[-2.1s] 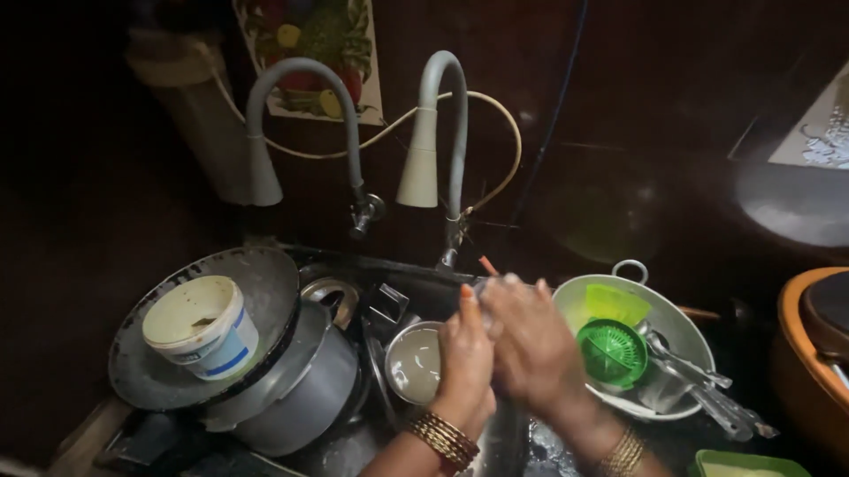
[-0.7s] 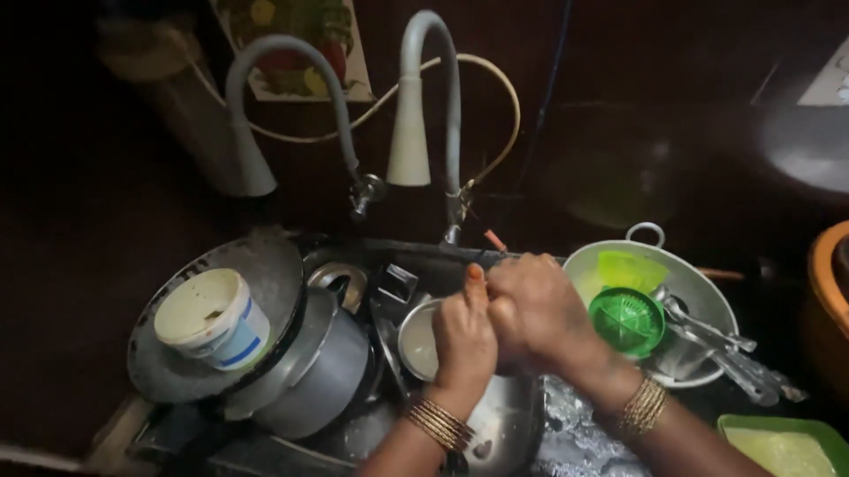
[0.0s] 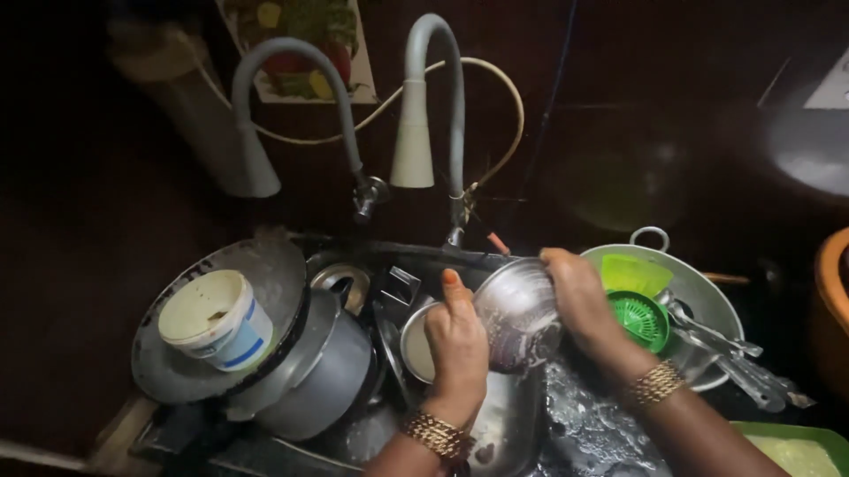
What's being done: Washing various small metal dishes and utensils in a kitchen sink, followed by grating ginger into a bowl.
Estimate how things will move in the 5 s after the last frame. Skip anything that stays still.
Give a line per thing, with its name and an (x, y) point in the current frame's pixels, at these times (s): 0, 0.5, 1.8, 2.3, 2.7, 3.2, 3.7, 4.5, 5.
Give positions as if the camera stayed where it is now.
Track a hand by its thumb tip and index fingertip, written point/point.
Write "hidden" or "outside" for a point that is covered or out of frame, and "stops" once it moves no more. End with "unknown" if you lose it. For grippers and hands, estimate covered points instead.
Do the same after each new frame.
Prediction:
small steel bowl: (517, 313) (510, 322) (512, 311) (516, 317) (514, 317) (512, 316) (522, 327) (524, 324) (511, 336)
left hand: (452, 273)/(476, 321) (468, 278)/(481, 321) (468, 280)/(479, 312) (464, 275)/(480, 321) (472, 280)/(483, 330) (471, 278)/(485, 329) (478, 278)/(488, 323) (469, 284)/(483, 336) (469, 280)/(481, 329)
right hand: (542, 263)/(538, 266) (526, 287)/(525, 283) (523, 273)/(520, 273) (537, 278)/(530, 274) (527, 297)/(526, 289) (522, 289)/(519, 273) (525, 253)/(530, 285) (544, 241)/(529, 289) (531, 243)/(528, 284)

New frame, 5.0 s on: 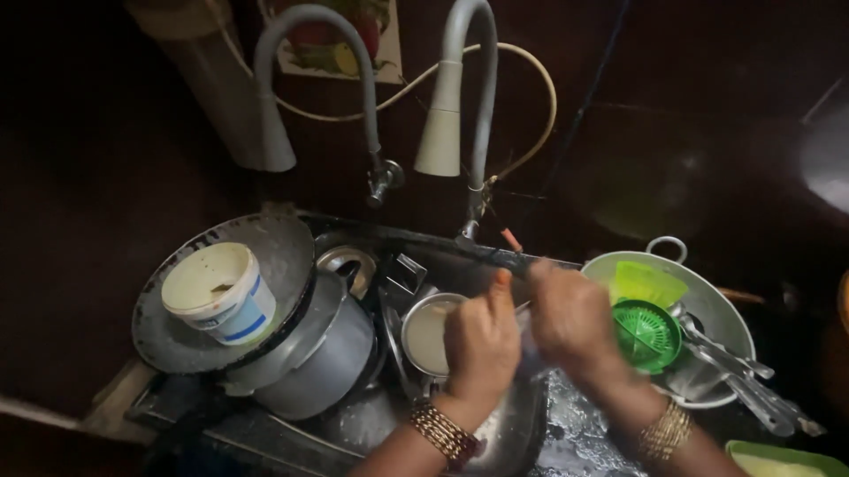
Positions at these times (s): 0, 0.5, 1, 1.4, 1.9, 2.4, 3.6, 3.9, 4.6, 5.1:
small steel bowl: (531, 339) (523, 333) (519, 313) (534, 315) (525, 319) (523, 314) (504, 283) (497, 268) (502, 314) (497, 298)
green scrub pad: hidden (611, 284) (492, 326) (512, 315) (522, 287) (524, 278) (498, 328) hidden hidden hidden
left hand: (493, 278)/(499, 329) (504, 354)/(507, 340) (501, 348)/(484, 287) (502, 332)/(490, 270) (495, 335)/(486, 269) (499, 336)/(491, 268) (474, 314)/(472, 249) (463, 311)/(463, 277) (460, 326)/(462, 277) (467, 334)/(468, 289)
right hand: (563, 246)/(553, 288) (631, 243)/(600, 284) (517, 350)/(506, 330) (512, 317)/(511, 297) (511, 320)/(509, 302) (509, 309)/(507, 294) (489, 376)/(483, 327) (505, 345)/(489, 320) (504, 361)/(479, 339) (498, 374)/(480, 352)

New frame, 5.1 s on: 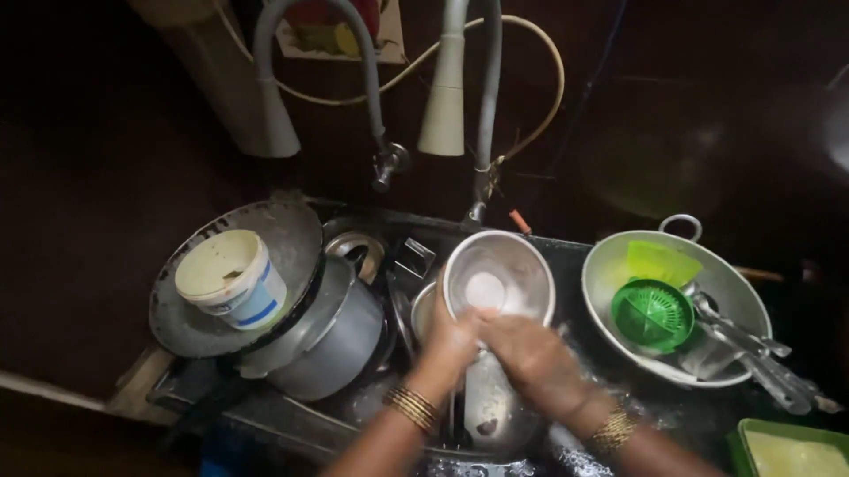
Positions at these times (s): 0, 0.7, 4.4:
small steel bowl: (499, 284) (489, 314) (725, 299)
left hand: (470, 319)/(470, 275) (459, 321)/(459, 276) (445, 283)/(443, 283)
right hand: (500, 358)/(483, 337) (519, 357)/(490, 336) unknown

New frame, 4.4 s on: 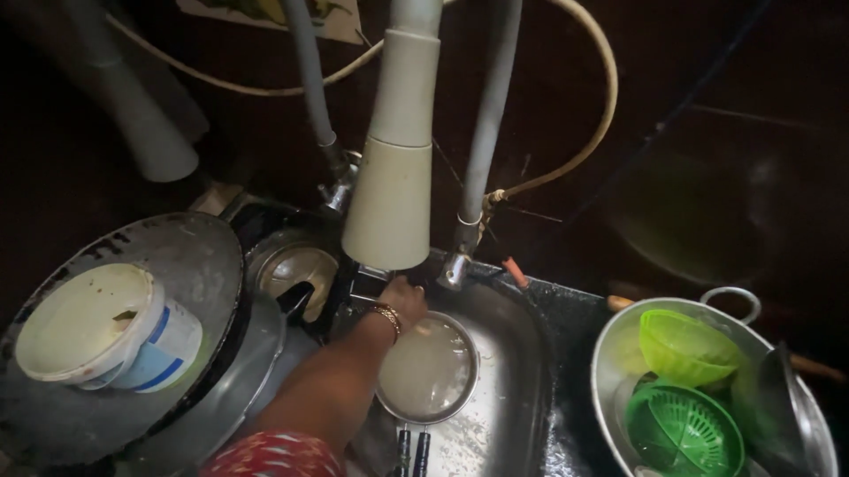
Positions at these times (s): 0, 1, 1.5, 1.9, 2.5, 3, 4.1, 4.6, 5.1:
steel tumbler: hidden hidden (416, 386) (399, 357) outside outside outside outside outside
left hand: (414, 311)/(413, 307) (433, 372)/(426, 328) (439, 366)/(438, 363) (407, 352)/(425, 358) outside/(497, 453) outside (483, 440)/(487, 448) (491, 476)/(486, 469) (483, 467)/(477, 461)

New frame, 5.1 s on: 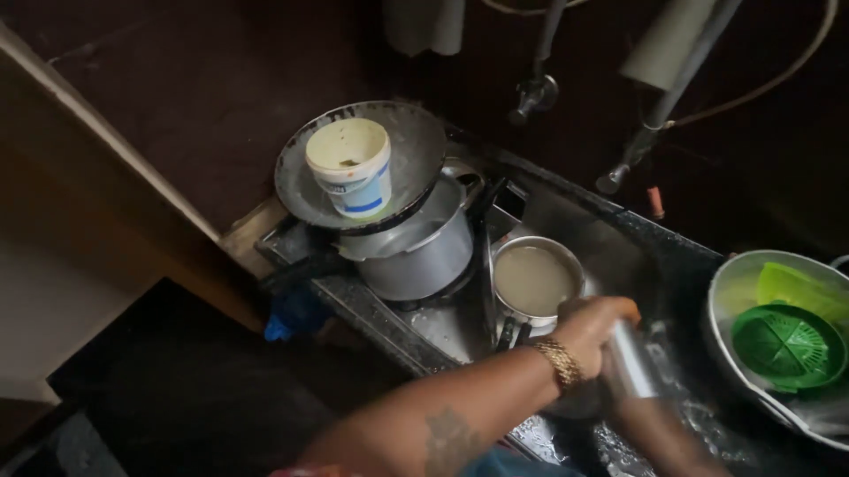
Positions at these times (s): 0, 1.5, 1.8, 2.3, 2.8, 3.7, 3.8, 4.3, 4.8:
green scrub pad: hidden hidden hidden hidden hidden (756, 307) (654, 351) (688, 321) (677, 329)
steel tumbler: (630, 360) (605, 301) (605, 299) (591, 295) (598, 317) (682, 365) (679, 363) (665, 350) (674, 379)
left hand: (643, 302)/(635, 302) (600, 247)/(600, 256) (608, 254)/(598, 256) (591, 251)/(593, 257) (589, 258)/(588, 258) (662, 335)/(649, 347) (648, 317)/(648, 334) (638, 302)/(651, 320) (665, 312)/(656, 331)
right hand: (601, 352)/(615, 333) (584, 341)/(581, 281) (598, 346)/(591, 312) (581, 331)/(584, 294) (587, 349)/(574, 325) (748, 313)/(751, 304) (700, 349)/(719, 315) (665, 370)/(695, 288) (635, 383)/(631, 332)

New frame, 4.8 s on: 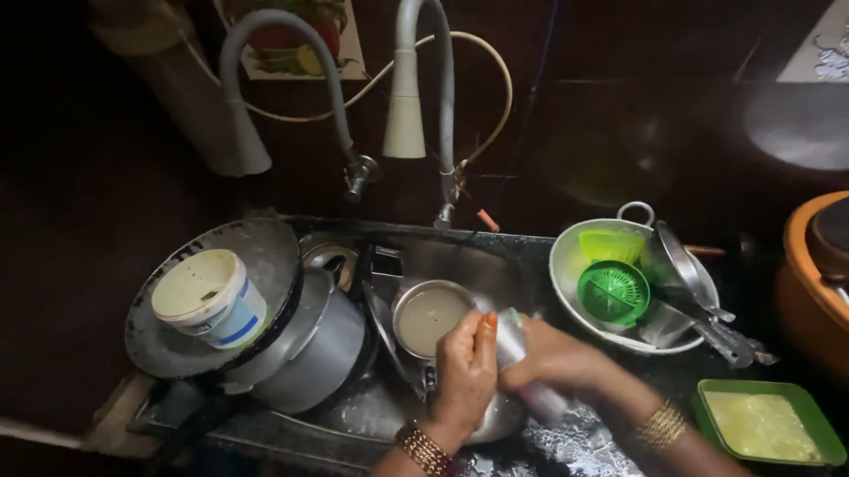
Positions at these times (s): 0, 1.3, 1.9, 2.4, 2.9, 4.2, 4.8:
green scrub pad: (516, 322) hidden (486, 307) (464, 317) (471, 306) (520, 301) (518, 316)
steel tumbler: (525, 364) (486, 337) (485, 337) (469, 346) (472, 340) (477, 328) (468, 313)
left hand: (495, 315)/(500, 332) (463, 305)/(469, 326) (459, 315)/(474, 324) (454, 319)/(472, 327) (457, 321)/(470, 327) (493, 343)/(477, 352) (497, 340)/(479, 361)
right hand: (504, 383)/(492, 339) (514, 376)/(502, 354) (492, 384)/(486, 349) (490, 350)/(480, 305) (479, 378)/(461, 344) (521, 300)/(503, 313) (526, 298)/(504, 311)

